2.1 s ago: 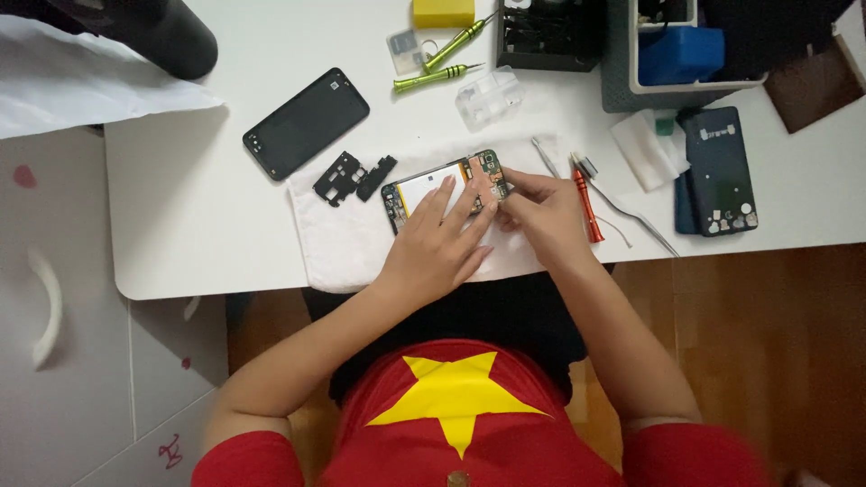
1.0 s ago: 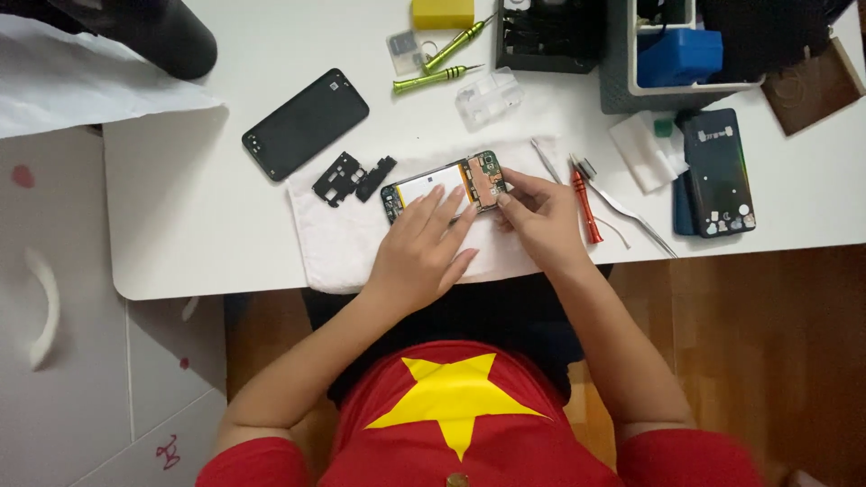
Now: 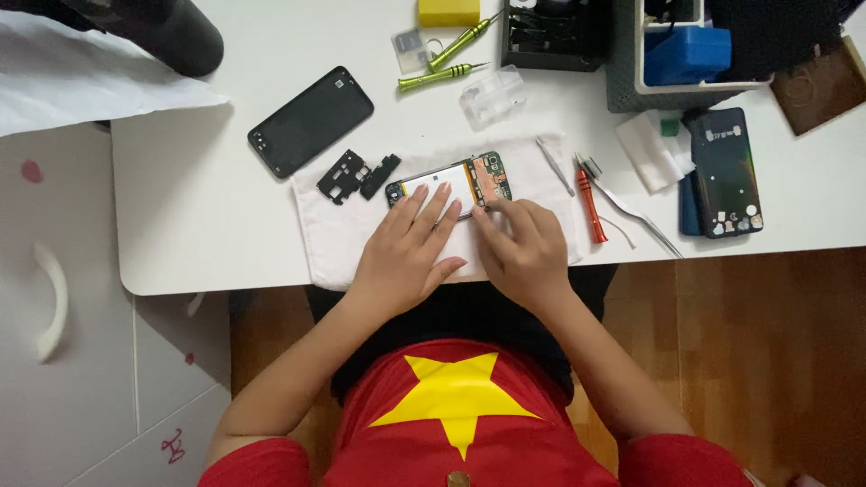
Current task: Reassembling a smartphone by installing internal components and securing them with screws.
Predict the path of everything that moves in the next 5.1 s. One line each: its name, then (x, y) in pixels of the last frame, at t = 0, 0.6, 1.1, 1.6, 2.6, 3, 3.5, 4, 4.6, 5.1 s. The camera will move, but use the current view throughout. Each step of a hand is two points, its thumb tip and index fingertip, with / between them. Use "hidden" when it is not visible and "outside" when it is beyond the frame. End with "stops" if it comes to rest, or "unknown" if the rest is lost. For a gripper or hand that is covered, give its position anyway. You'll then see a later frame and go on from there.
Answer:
left hand: (467, 262)/(459, 204) (466, 276)/(448, 223) (435, 261)/(414, 217) (427, 254)/(403, 211) (429, 266)/(411, 214) (424, 260)/(402, 210) (421, 242)/(393, 195) (398, 235)/(393, 195) (411, 236)/(395, 192) (412, 233)/(400, 189)
right hand: (482, 225)/(472, 213) (478, 228)/(467, 210) (478, 230)/(467, 213) (476, 229)/(466, 213) (477, 231)/(463, 210) (429, 246)/(417, 229) stops

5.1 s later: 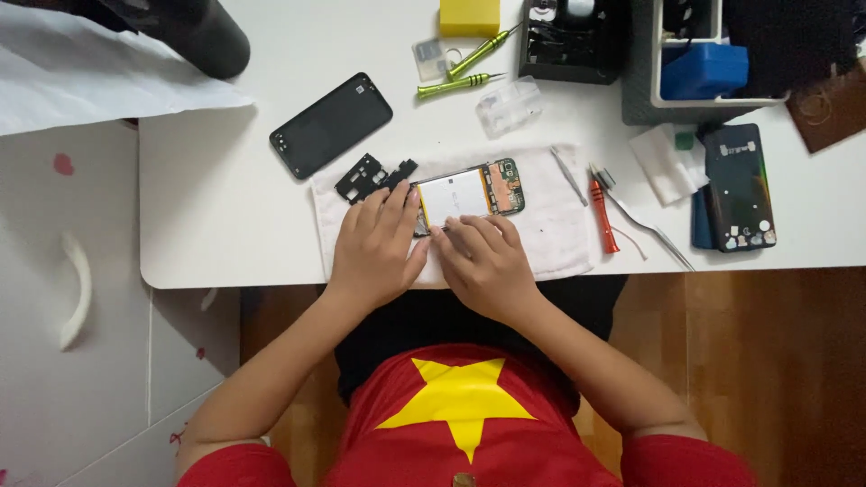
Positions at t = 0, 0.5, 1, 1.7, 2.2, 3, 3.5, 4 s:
left hand: (426, 237)/(416, 193) (411, 232)/(415, 191) (402, 223)/(409, 198) (413, 227)/(417, 202) stops

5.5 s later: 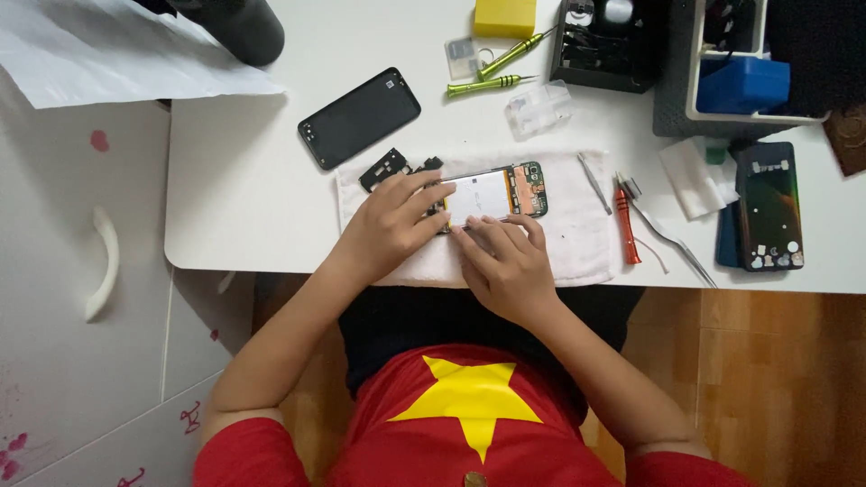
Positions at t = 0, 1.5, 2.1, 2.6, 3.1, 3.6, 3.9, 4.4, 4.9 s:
left hand: (450, 217)/(444, 217) (446, 235)/(448, 213) (435, 232)/(445, 204) (435, 234)/(434, 202) (437, 233)/(447, 197) (441, 226)/(440, 190) (441, 225)/(438, 191) (444, 229)/(439, 192) (444, 232)/(442, 203)
right hand: (463, 252)/(450, 234) (463, 250)/(447, 238) (463, 251)/(449, 237) (463, 251)/(448, 236) (463, 251)/(450, 235) (463, 251)/(448, 236) (464, 252)/(448, 236) (478, 246)/(460, 227) (566, 235)/(562, 231)

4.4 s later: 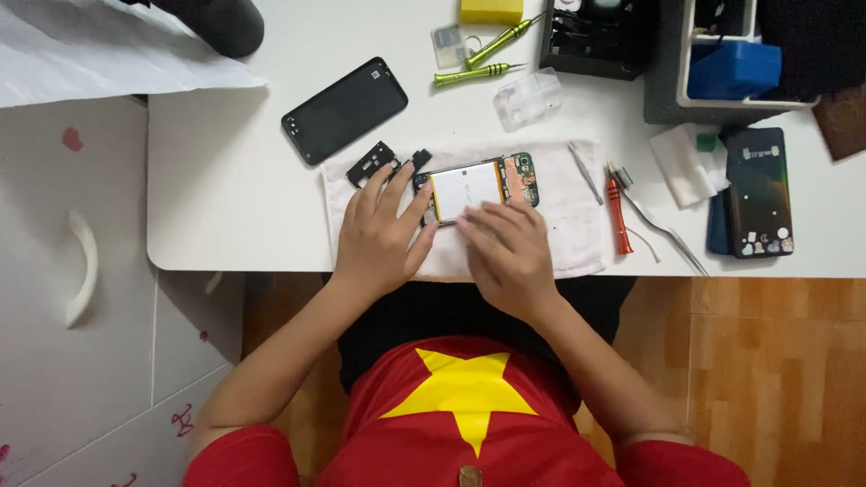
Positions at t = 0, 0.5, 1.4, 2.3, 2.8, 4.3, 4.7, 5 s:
black plastic motherboard cover: (372, 162) (372, 162) (372, 162) (522, 189) (525, 178) stops
left hand: (435, 223)/(429, 186) (434, 226)/(431, 196) (409, 203)/(420, 180) (528, 165)/(542, 139) (511, 139)/(539, 130) (500, 220)/(515, 147) (517, 199)/(511, 160) (520, 195)/(508, 160)
right hand: (470, 239)/(451, 221) (558, 226)/(554, 222) (551, 214)/(550, 187) (540, 188)/(541, 184) (551, 187)/(548, 184) (526, 177)/(548, 157) (524, 173)/(538, 155) (527, 176)/(535, 163)

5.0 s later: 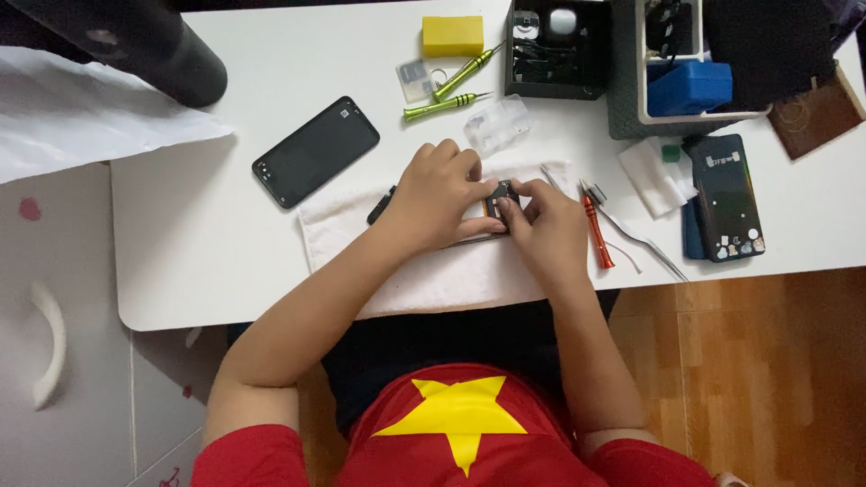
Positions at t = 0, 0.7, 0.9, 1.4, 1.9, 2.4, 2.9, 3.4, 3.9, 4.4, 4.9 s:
red precision screwdriver: (595, 229) (595, 229) (595, 229) (595, 229) (597, 209) (641, 177) (625, 129) (574, 123) (572, 122) (581, 165) (552, 213)
left hand: (502, 224)/(487, 190) (502, 190)/(497, 134) (499, 185)/(493, 137) (493, 186)/(492, 137) (500, 191)/(494, 136) (500, 190)/(495, 136) (498, 192)/(492, 138) (499, 192)/(494, 138) (497, 190)/(493, 138) (478, 169)/(492, 139) (480, 169)/(493, 139)
right hand: (506, 202)/(513, 189) (534, 133)/(519, 118) (524, 117)/(519, 111) (568, 73)/(577, 67) (599, 237)/(609, 231) (636, 173)/(636, 172) (626, 104)/(607, 126) (559, 109)/(555, 121) (556, 108)/(554, 120) (567, 154)/(558, 160) (538, 205)/(530, 197)

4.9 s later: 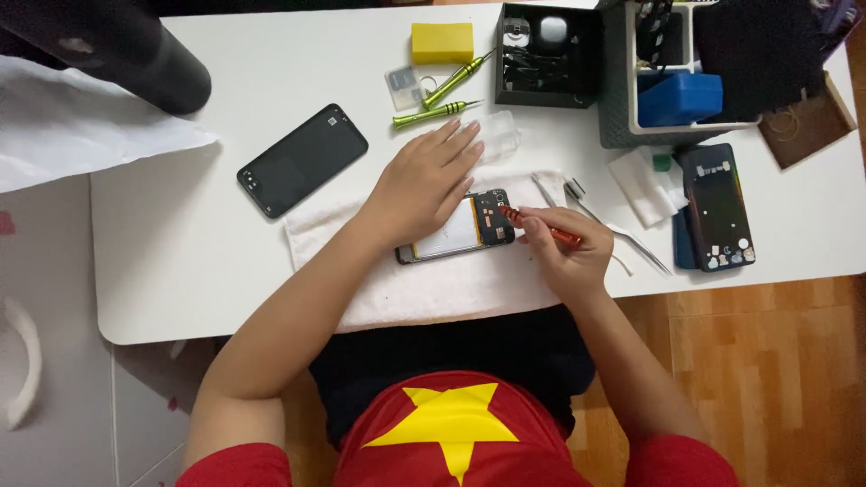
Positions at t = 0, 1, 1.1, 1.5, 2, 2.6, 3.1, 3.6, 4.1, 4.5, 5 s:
red precision screwdriver: (541, 227) (532, 228) (533, 228) (532, 228) (518, 176) (489, 187) hidden hidden hidden hidden (542, 170)
left hand: (469, 180)/(483, 150) (491, 233)/(485, 190) (493, 233)/(484, 193) (492, 233)/(482, 194) (490, 231)/(479, 195) (486, 199)/(492, 193) (493, 195)/(497, 198) (488, 193)/(497, 196) (502, 211)/(502, 201) (476, 194)/(489, 197) (476, 183)/(497, 159)
right hand: (528, 218)/(519, 209) (519, 216)/(514, 207) (519, 216)/(514, 208) (518, 215)/(513, 209) (487, 180)/(506, 184) (501, 178)/(497, 167) (493, 180)/(501, 183) (492, 180)/(508, 180) (479, 187)/(500, 182) (492, 186)/(491, 171) (528, 160)/(530, 166)

